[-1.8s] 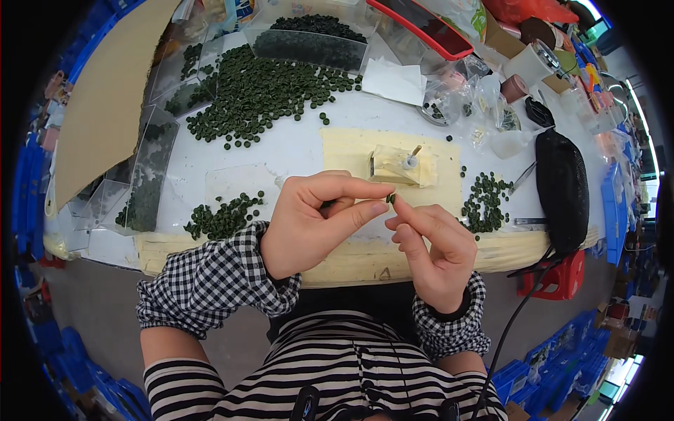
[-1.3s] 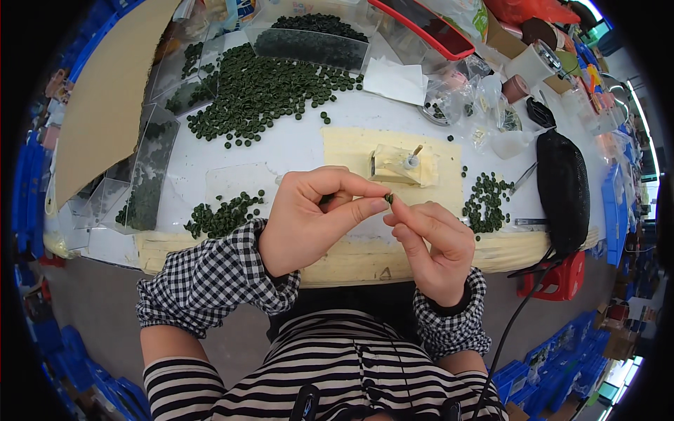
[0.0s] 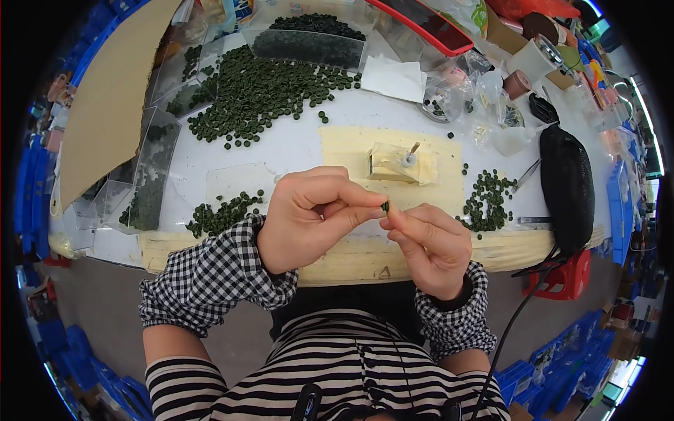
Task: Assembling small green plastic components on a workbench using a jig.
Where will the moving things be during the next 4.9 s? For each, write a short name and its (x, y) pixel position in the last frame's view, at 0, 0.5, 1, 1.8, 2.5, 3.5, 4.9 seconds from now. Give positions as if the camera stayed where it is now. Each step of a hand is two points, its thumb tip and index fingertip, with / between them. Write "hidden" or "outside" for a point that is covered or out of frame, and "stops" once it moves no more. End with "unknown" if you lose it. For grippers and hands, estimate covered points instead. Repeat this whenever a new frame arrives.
small green plastic disc assembly: (385, 206) (385, 206) (385, 207) (387, 202) (388, 201) (384, 204) (366, 220)
left hand: (369, 216)/(379, 203) (370, 216)/(378, 203) (370, 217)/(378, 204) (371, 214)/(378, 196) (369, 213)/(382, 192) (366, 212)/(383, 195) (344, 150)/(355, 157)

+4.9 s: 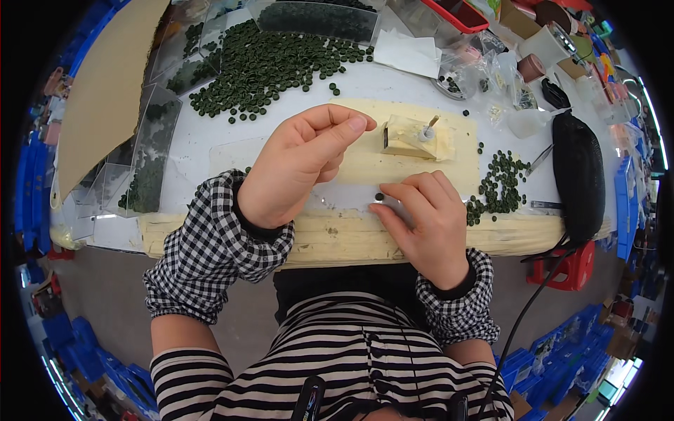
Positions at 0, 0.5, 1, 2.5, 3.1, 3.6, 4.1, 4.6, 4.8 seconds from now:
small green plastic disc assembly: (379, 197) (414, 190) (405, 186) (403, 176) (403, 177) (403, 179) (400, 183) stops
handful of green plastic discs: hidden (352, 185) (351, 178) (342, 173) stops
left hand: (360, 121)/(370, 129) (398, 202)/(405, 195) (394, 184)/(401, 190) (390, 189)/(399, 171) (389, 189)/(401, 172) (393, 193)/(401, 174) (391, 199)/(393, 178) (389, 200)/(391, 179) (388, 203)/(389, 185)
right hand: (386, 207)/(391, 189) (413, 200)/(414, 178) (402, 201)/(406, 171) (404, 198)/(411, 179) (403, 199)/(410, 180) (404, 199)/(411, 182) (404, 200)/(409, 177) (405, 201)/(410, 177) (416, 197)/(422, 173)

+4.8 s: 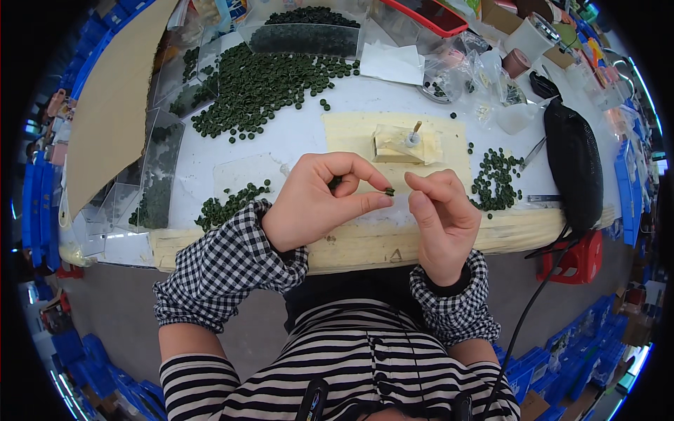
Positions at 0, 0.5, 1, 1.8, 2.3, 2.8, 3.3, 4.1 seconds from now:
small green plastic disc assembly: (390, 192) (373, 196) stops
small green plastic disc: hidden hidden hidden hidden hidden (392, 190) (381, 165) (384, 169)
wooden-handled glue needle: (416, 127) (416, 127) (416, 127) (416, 127) (416, 127) (416, 127) (421, 127) (411, 150)
handful of green plastic discs: (335, 182) (332, 170) (325, 163) (362, 194) (365, 200) hidden hidden (335, 177)
left hand: (380, 208)/(381, 192) (344, 146)/(363, 140) (324, 143)/(355, 139) (365, 199)/(394, 166) (359, 211)/(395, 167) (378, 189)/(393, 188) (368, 169)/(384, 163) (377, 174)/(385, 166)
right hand: (407, 201)/(409, 177) (419, 192)/(419, 171) (440, 172)/(445, 150) (391, 202)/(381, 183) (389, 196)/(390, 185) (398, 185)/(403, 178) (432, 127)/(435, 114) (426, 133)/(419, 136)

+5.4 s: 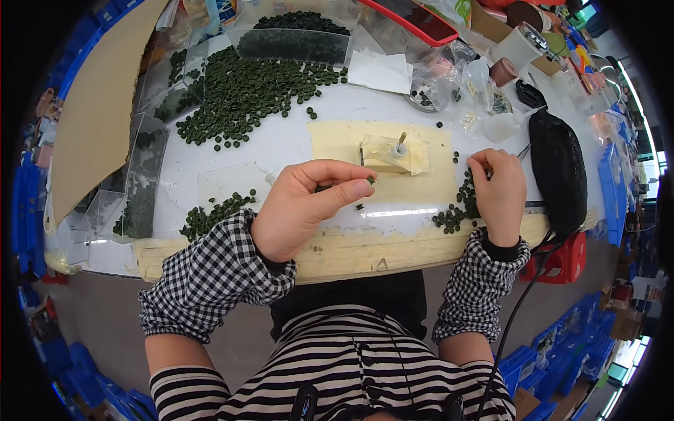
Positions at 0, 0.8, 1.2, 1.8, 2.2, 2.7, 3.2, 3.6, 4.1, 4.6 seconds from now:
small green plastic cap: hidden hidden (407, 183) (388, 184) (382, 185) (378, 184) (375, 187) (378, 187) (379, 185) (375, 190)
left hand: (360, 187)/(369, 177) (359, 186)/(367, 178) (361, 188)/(369, 180) (362, 198)/(370, 185) (361, 201)/(368, 187) (358, 202)/(365, 186) stops
right hand: (476, 161)/(481, 163) (458, 175)/(463, 174) (411, 191)/(415, 183) (388, 196)/(386, 178) (384, 197)/(384, 185) (382, 202)/(384, 184) (380, 211)/(379, 188) (384, 209)/(383, 186) (383, 208)/(381, 182) (379, 212)/(375, 189)

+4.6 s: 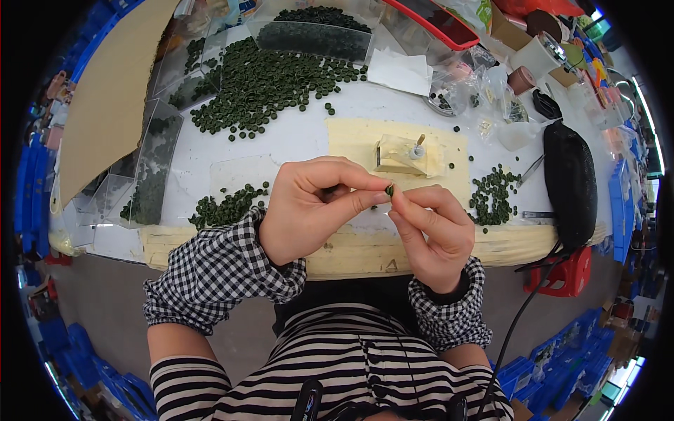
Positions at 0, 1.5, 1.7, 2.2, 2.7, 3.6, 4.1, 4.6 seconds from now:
small green plastic disc: (389, 191) (387, 194) (387, 194) (390, 193) (390, 195) (388, 196) (380, 212) (379, 220)
small green plastic cap: (391, 191) (389, 194) (389, 194) (393, 193) (394, 195) (391, 196) (381, 212) (379, 220)
left hand: (369, 202)/(381, 188) (367, 204)/(377, 191) (367, 204)/(378, 191) (368, 205)/(380, 189) (375, 204)/(389, 186) (371, 205)/(386, 191) (372, 222)/(374, 211) (329, 144)/(342, 130)
right hand: (393, 213)/(391, 190) (392, 215)/(389, 195) (392, 215)/(389, 195) (397, 214)/(395, 193) (398, 215)/(398, 193) (397, 216)/(394, 195) (421, 200)/(424, 178) (422, 196)/(428, 175)

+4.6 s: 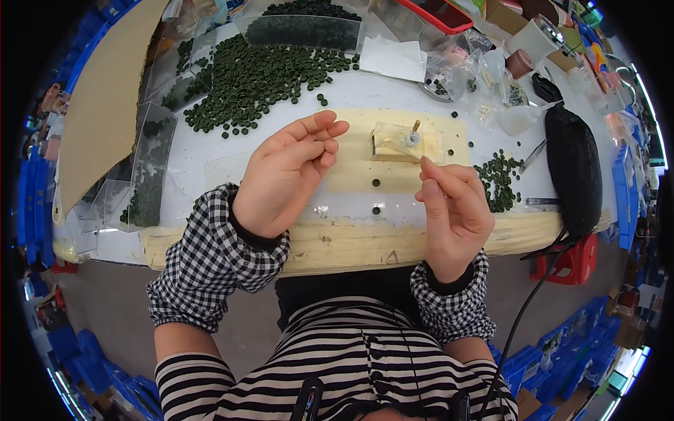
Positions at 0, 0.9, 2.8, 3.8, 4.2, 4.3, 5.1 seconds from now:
small green plastic cap: (451, 153) (451, 153) (451, 153) (451, 153) (454, 150) (465, 143) (387, 171)
wooden-handled glue needle: (416, 126) (477, 136) (406, 158) (420, 128) stops
left hand: (323, 135)/(336, 121) (359, 156)/(384, 144) (357, 155)/(383, 175) (357, 163)/(373, 156) (358, 166)/(376, 157) (359, 168)/(378, 158) (366, 180)/(378, 168)
right hand: (421, 184)/(425, 163) (480, 139)/(495, 126) (418, 155)/(416, 146) (487, 142)/(491, 136) (463, 154)/(466, 149) (466, 154)/(470, 149) (392, 179)/(393, 170)

